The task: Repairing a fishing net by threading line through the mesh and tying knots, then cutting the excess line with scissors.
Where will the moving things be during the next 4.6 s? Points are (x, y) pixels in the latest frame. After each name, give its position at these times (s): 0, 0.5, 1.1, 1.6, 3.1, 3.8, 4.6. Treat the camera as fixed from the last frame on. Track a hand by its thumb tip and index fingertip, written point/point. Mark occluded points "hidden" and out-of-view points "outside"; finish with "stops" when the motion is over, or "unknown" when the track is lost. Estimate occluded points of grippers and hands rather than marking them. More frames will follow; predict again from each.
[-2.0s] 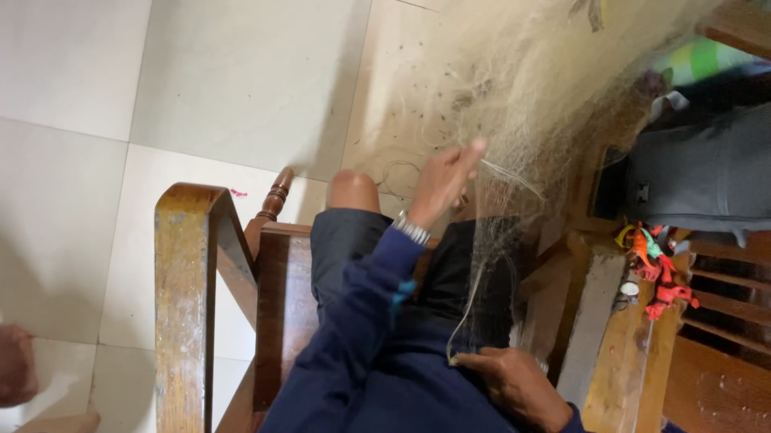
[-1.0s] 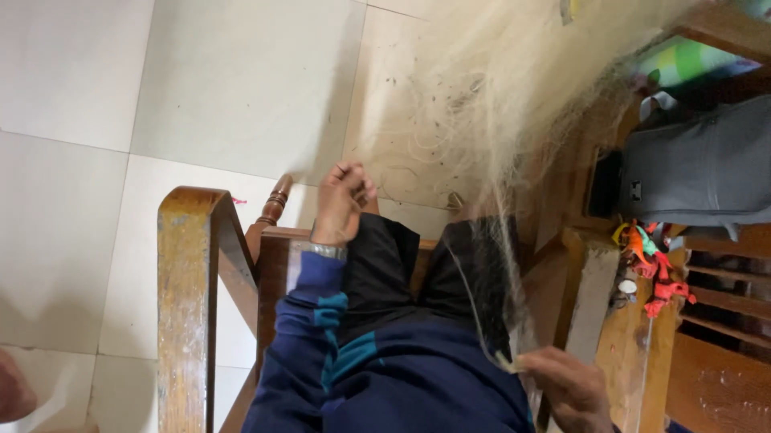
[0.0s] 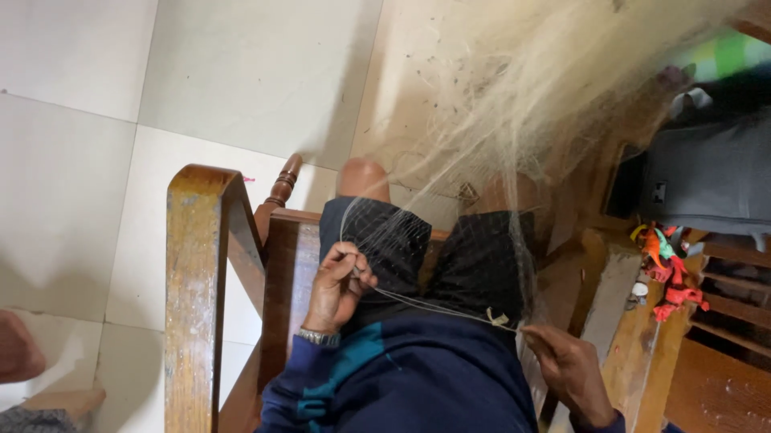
pale nylon fishing net with edge line: (530, 96) (521, 100) (505, 93) (514, 85) (540, 97) (532, 95) (530, 83)
left hand: (354, 256)/(354, 256) (414, 284)/(426, 276) (450, 284)/(451, 286) (445, 276)/(452, 274) (382, 245)/(380, 248) (332, 231)/(334, 229) (337, 185)/(338, 193)
right hand: (527, 339)/(522, 328) (527, 310)/(522, 301) (583, 241)/(581, 239) (563, 246)/(566, 222) (471, 320)/(472, 313) (487, 329)/(487, 332) (562, 279)/(564, 277)

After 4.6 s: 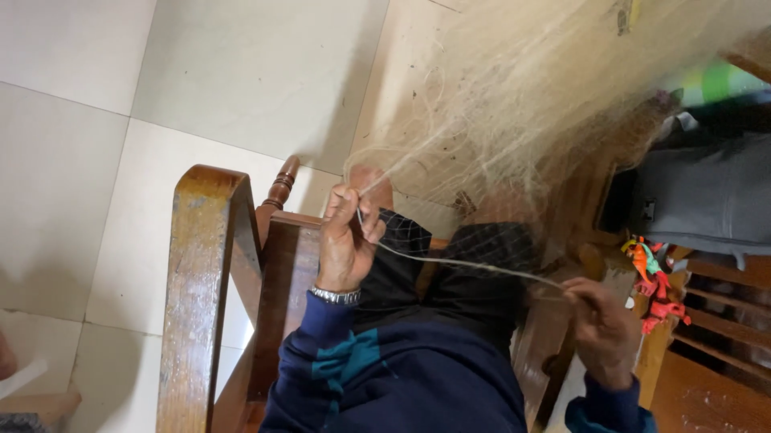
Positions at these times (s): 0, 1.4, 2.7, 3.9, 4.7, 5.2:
pale nylon fishing net with edge line: (548, 102) (564, 99) (577, 100) (574, 99) (563, 97) (557, 101)
left hand: (352, 193)/(353, 201) (397, 215)/(398, 225) (432, 222)/(433, 221) (444, 237)/(436, 245) (494, 267)/(486, 265) (509, 297)/(524, 283)
right hand: (567, 293)/(569, 291) (497, 296)/(496, 291) (540, 329)/(533, 320) (584, 308)/(585, 295) (569, 296)/(585, 278) (527, 299)/(521, 290)

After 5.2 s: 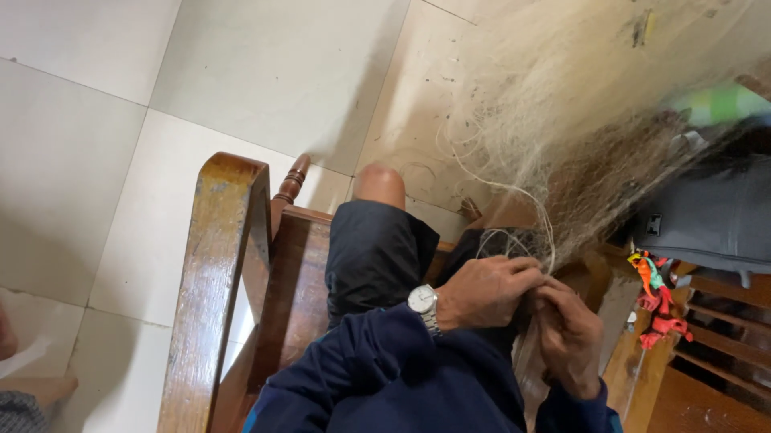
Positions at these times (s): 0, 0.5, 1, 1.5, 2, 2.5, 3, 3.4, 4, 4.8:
left hand: (522, 297)/(537, 284) (524, 292)/(539, 286) (532, 295)/(532, 287) (545, 297)/(547, 286) (539, 291)/(545, 282) (543, 287)/(550, 281) (545, 284)/(551, 278) (556, 293)/(553, 276) (554, 290)/(544, 280) (540, 299)/(548, 285)
right hand: (539, 301)/(534, 291) (553, 309)/(554, 287) (531, 316)/(562, 272) (568, 295)/(578, 281) (563, 274)/(591, 256) (559, 266)/(559, 264) (566, 271)/(580, 256) (574, 297)/(581, 266) (567, 299)/(582, 278) (550, 299)/(568, 259)

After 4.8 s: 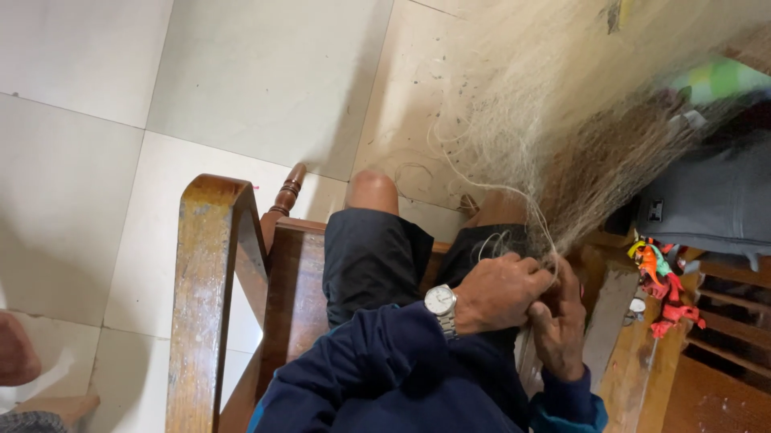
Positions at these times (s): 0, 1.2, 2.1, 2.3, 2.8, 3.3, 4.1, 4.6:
left hand: (531, 298)/(537, 283) (530, 303)/(525, 293) (480, 265)/(495, 260) (458, 261)/(468, 254) (445, 255)/(449, 265) (451, 248)/(447, 259) (457, 220)/(457, 229) (372, 218)/(373, 194)
right hand: (538, 298)/(556, 255) (533, 263)/(540, 248) (526, 255)/(530, 247) (517, 252)/(517, 245) (521, 277)/(530, 257) (613, 271)/(616, 264) (560, 308)/(551, 286) (611, 314)/(610, 304)

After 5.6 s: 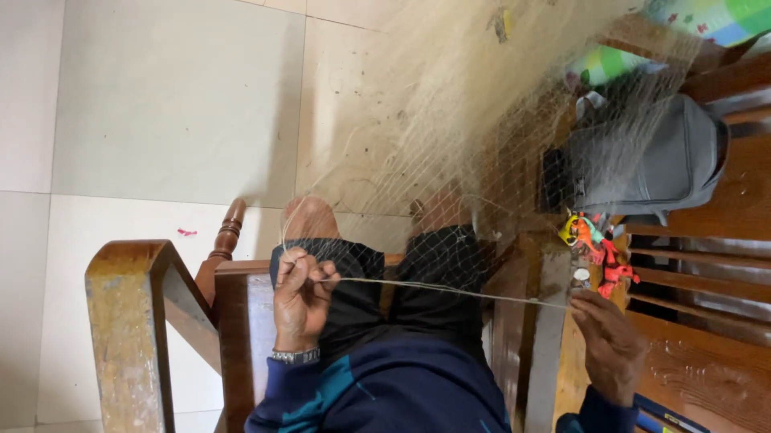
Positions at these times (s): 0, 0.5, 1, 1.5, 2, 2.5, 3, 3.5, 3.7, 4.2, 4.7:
pale nylon fishing net with edge line: (476, 108) (467, 101) (464, 107) (448, 94) (447, 95) (450, 93) (465, 97) (467, 97) (461, 95) (451, 90) (457, 95)
left hand: (303, 262)/(301, 256) (303, 269)/(301, 262) (301, 271)/(300, 265) (318, 286)/(324, 286) (379, 305)/(381, 303) (358, 282)/(362, 281) (336, 273)/(335, 275) (309, 322)/(305, 319) (342, 315)/(330, 315) (338, 255)/(329, 262) (378, 245)/(386, 256)
right hand: (575, 312)/(575, 300) (587, 300)/(584, 291) (596, 307)/(592, 301) (578, 252)/(569, 238) (394, 343)/(394, 305) (508, 325)/(505, 309) (544, 318)/(550, 309) (519, 320)/(521, 310) (521, 320)/(522, 317) (559, 288)/(543, 263) (548, 287)/(541, 272)

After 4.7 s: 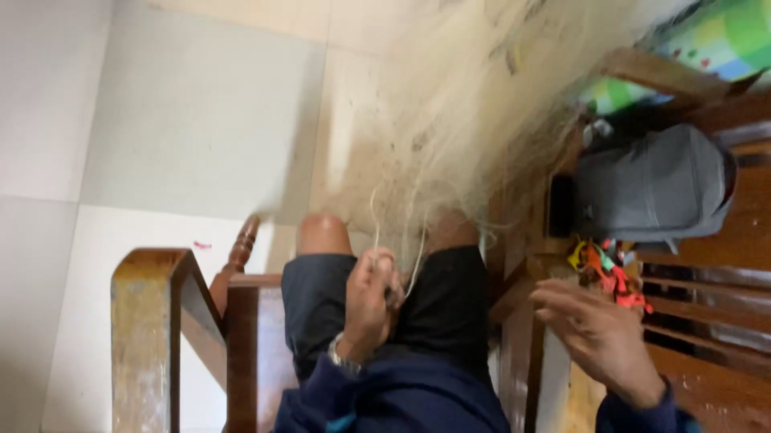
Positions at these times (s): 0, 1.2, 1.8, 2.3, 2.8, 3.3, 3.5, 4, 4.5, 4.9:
pale nylon fishing net with edge line: (470, 108) (484, 122) (471, 127) (473, 125) (476, 129) (470, 132) (455, 125) (454, 137) (468, 135) (474, 151)
left hand: (389, 250)/(396, 261) (357, 238)/(368, 242) (301, 269)/(313, 269) (265, 263)/(273, 263) (269, 262)/(277, 262) (260, 266)/(272, 267) (258, 269)/(263, 272) (255, 266)/(260, 267) (271, 260)/(271, 257) (280, 257)/(279, 252)
right hand: (556, 295)/(549, 281) (567, 354)/(558, 346) (582, 333)/(580, 325) (533, 336)/(528, 327) (533, 343)/(531, 334) (621, 333)/(610, 332) (622, 322)/(620, 292) (471, 295)/(469, 287) (503, 314)/(496, 302) (497, 328)/(498, 311)

